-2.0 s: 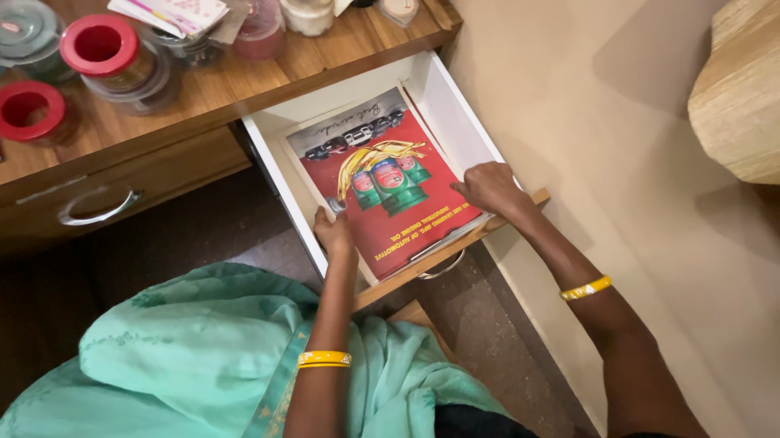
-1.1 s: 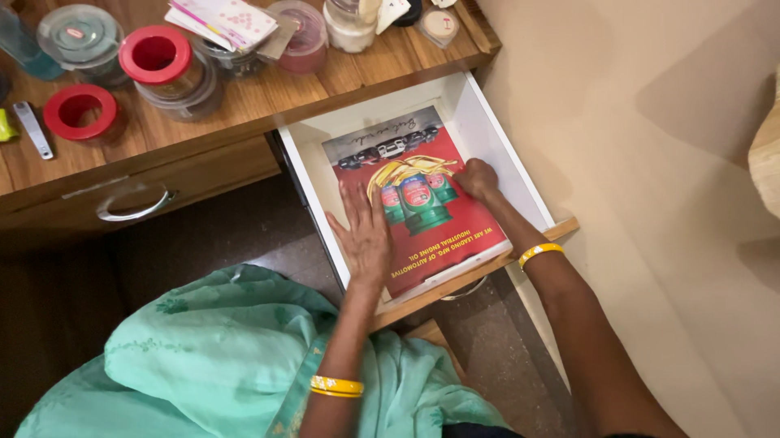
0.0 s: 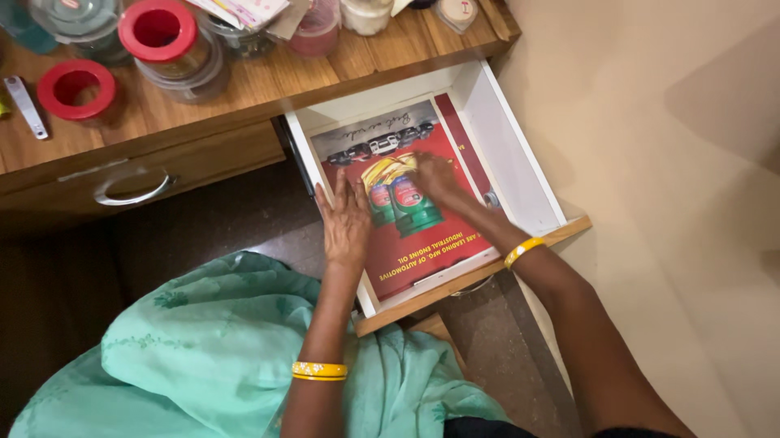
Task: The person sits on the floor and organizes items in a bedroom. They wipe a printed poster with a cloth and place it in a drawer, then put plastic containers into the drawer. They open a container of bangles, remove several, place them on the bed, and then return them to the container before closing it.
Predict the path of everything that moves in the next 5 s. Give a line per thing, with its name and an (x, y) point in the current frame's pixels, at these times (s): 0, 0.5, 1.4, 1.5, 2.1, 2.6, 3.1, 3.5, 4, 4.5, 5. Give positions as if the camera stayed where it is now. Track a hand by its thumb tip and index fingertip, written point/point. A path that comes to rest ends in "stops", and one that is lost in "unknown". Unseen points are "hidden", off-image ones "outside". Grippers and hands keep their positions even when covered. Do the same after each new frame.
red printed engine oil poster: (400, 198) (405, 196) (399, 197) (399, 198) (400, 201) (424, 202) stops
left hand: (356, 212)/(356, 180) (389, 234)/(384, 208) (393, 230)/(390, 195) (391, 232)/(390, 196) (391, 234)/(388, 202) (397, 205)/(398, 190) (89, 283)/(22, 262) outside outside outside outside
right hand: (404, 174)/(412, 156) (429, 164)/(442, 156) (459, 157)/(462, 144) (460, 156)/(464, 142) (455, 164)/(463, 152) (414, 148)/(418, 141) (153, 286)/(118, 271) outside outside outside (53, 268)/(0, 180)

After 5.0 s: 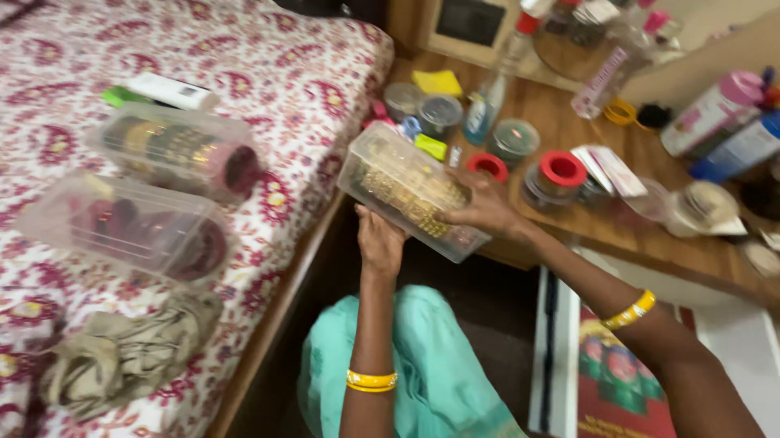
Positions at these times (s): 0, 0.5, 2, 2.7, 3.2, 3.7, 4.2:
clear box of gold bangles: (414, 192) (640, 322) (696, 304) (740, 341) (734, 322) (691, 315) (696, 293)
left hand: (356, 207)/(382, 184) (547, 279)/(543, 266) (619, 378)/(623, 342) (614, 379)/(615, 347) (612, 390)/(622, 350) (628, 391)/(631, 362) (614, 394)/(627, 362)
right hand: (443, 221)/(450, 169) (661, 376)/(684, 321) (694, 337)/(727, 292) (719, 349)/(715, 345) (698, 298)/(721, 323) (712, 321)/(700, 330) (717, 298)/(696, 308)

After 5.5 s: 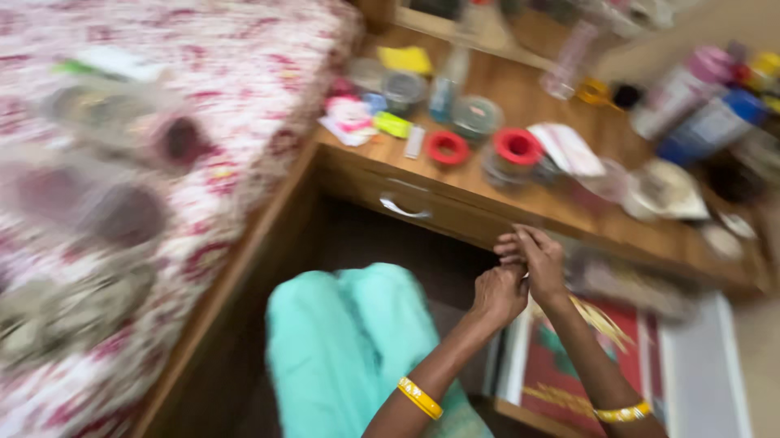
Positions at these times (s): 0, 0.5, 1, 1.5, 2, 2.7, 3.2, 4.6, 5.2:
clear box of gold and pink bangles: (122, 124) (122, 124) (77, 168) (133, 169) (287, 209) (384, 226) (475, 240) (618, 261) (622, 250)
left hand: (525, 281)/(523, 281) (228, 216)/(193, 205) (154, 242)/(138, 228) (171, 239)/(167, 217) (287, 235)/(309, 208) (341, 234)/(360, 222) (420, 234)/(431, 232) (525, 269)/(525, 246) (513, 271)/(519, 250)
right hand: (523, 235)/(514, 230) (198, 179)/(201, 148) (80, 187)/(111, 159) (169, 185)/(156, 133) (336, 257)/(329, 193) (421, 247)/(406, 239) (479, 258)/(463, 257) (606, 282)/(603, 292) (594, 281)/(590, 288)

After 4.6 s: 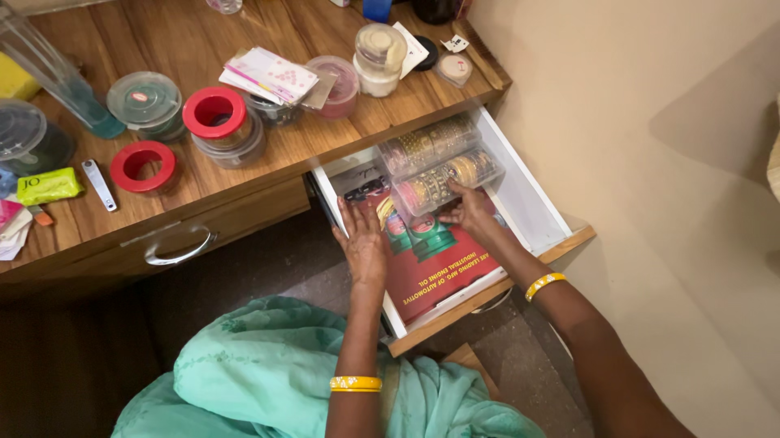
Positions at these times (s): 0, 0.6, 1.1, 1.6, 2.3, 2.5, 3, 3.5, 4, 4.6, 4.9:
clear box of gold and pink bangles: (446, 183) (442, 181) outside stops
clear box of red bangles: outside outside outside outside outside outside outside (151, 387) (143, 396) (140, 405) (154, 395)
cream card with blue earrings: hidden hidden hidden hidden hidden hidden hidden (50, 426) outside outside outside
left hand: (381, 224)/(368, 202) (373, 231)/(367, 208) (310, 267)/(289, 236) outside outside outside outside outside/(113, 435) outside outside outside
right hand: (451, 181)/(453, 187) (442, 187)/(442, 191) (329, 253)/(322, 233) outside outside outside outside (196, 436)/(132, 396) (201, 437)/(165, 422) outside outside

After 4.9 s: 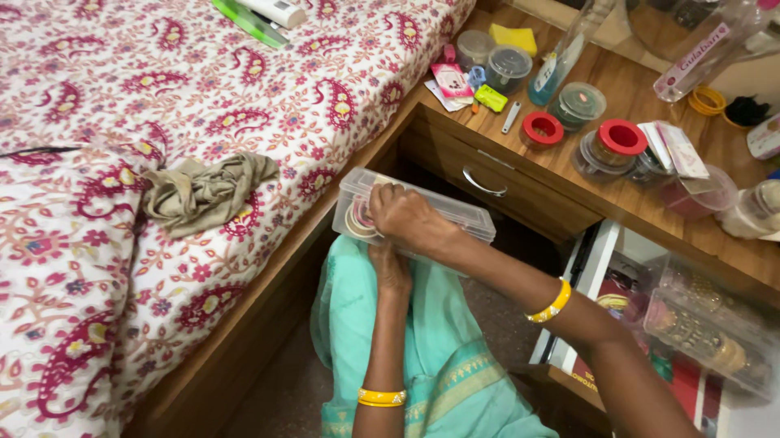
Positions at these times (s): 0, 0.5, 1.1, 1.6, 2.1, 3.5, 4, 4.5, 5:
clear box of red bangles: (412, 221) (408, 222) (411, 229) (408, 256) (394, 275) (394, 280) (392, 284) stops
bunch of pink and white bangles: (363, 215) (362, 216) (381, 213) (394, 228) (376, 246) (373, 248) (375, 251) (371, 244) (379, 224)
cream card with blue earrings: (397, 183) (399, 187) (402, 190) (423, 221) (399, 244) hidden hidden (386, 266) (386, 266)
left hand: (391, 230)/(383, 211) (391, 227)/(382, 215) (370, 237)/(377, 226) (364, 233)/(377, 224) (372, 260)/(329, 226) (359, 260)/(348, 228) (357, 259)/(343, 233) (347, 264)/(326, 237) (347, 276)/(334, 255)
right hand: (384, 213)/(385, 194) (382, 210)/(379, 198) (445, 141)/(455, 148) (447, 203)/(443, 202) (440, 215)/(434, 208) (390, 254)/(376, 246) (401, 268)/(387, 261) (387, 244)/(381, 237) (392, 221)/(386, 208)

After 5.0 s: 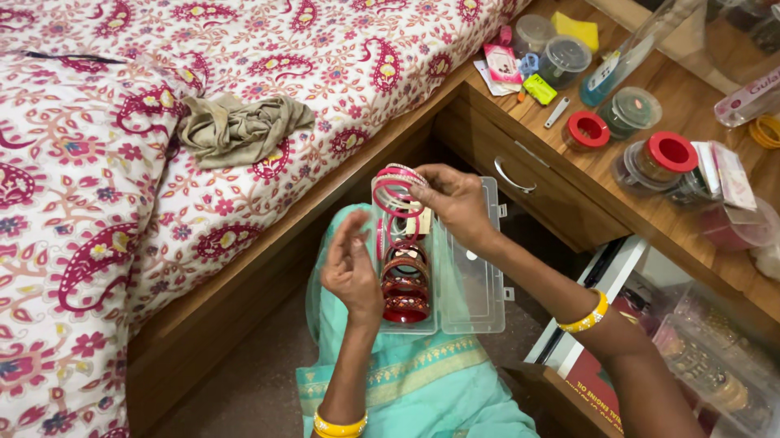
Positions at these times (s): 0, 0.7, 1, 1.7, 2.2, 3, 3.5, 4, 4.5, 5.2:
bunch of pink and white bangles: (400, 191) (333, 214) (343, 221) (361, 214) (337, 219) (353, 216) (352, 226) (357, 219) (346, 219) (347, 216)
cream card with blue earrings: (419, 221) (419, 221) (419, 221) (419, 221) (419, 221) hidden hidden (393, 212) (394, 181) (357, 74)
left hand: (360, 235)/(351, 211) (340, 213)/(315, 185) (349, 218)/(338, 194) (379, 223)/(368, 193) (345, 221)/(329, 198) (347, 218)/(332, 192) (335, 224)/(336, 193) (353, 221)/(345, 194) (358, 225)/(349, 199) (356, 224)/(350, 200)
right hand: (414, 190)/(410, 177) (394, 234)/(382, 215) (379, 255)/(371, 230) (397, 206)/(394, 188) (418, 247)/(402, 235) (385, 229)/(377, 213) (408, 240)/(405, 221) (415, 226)/(414, 218) (413, 188)/(403, 180) (376, 83)/(368, 77)

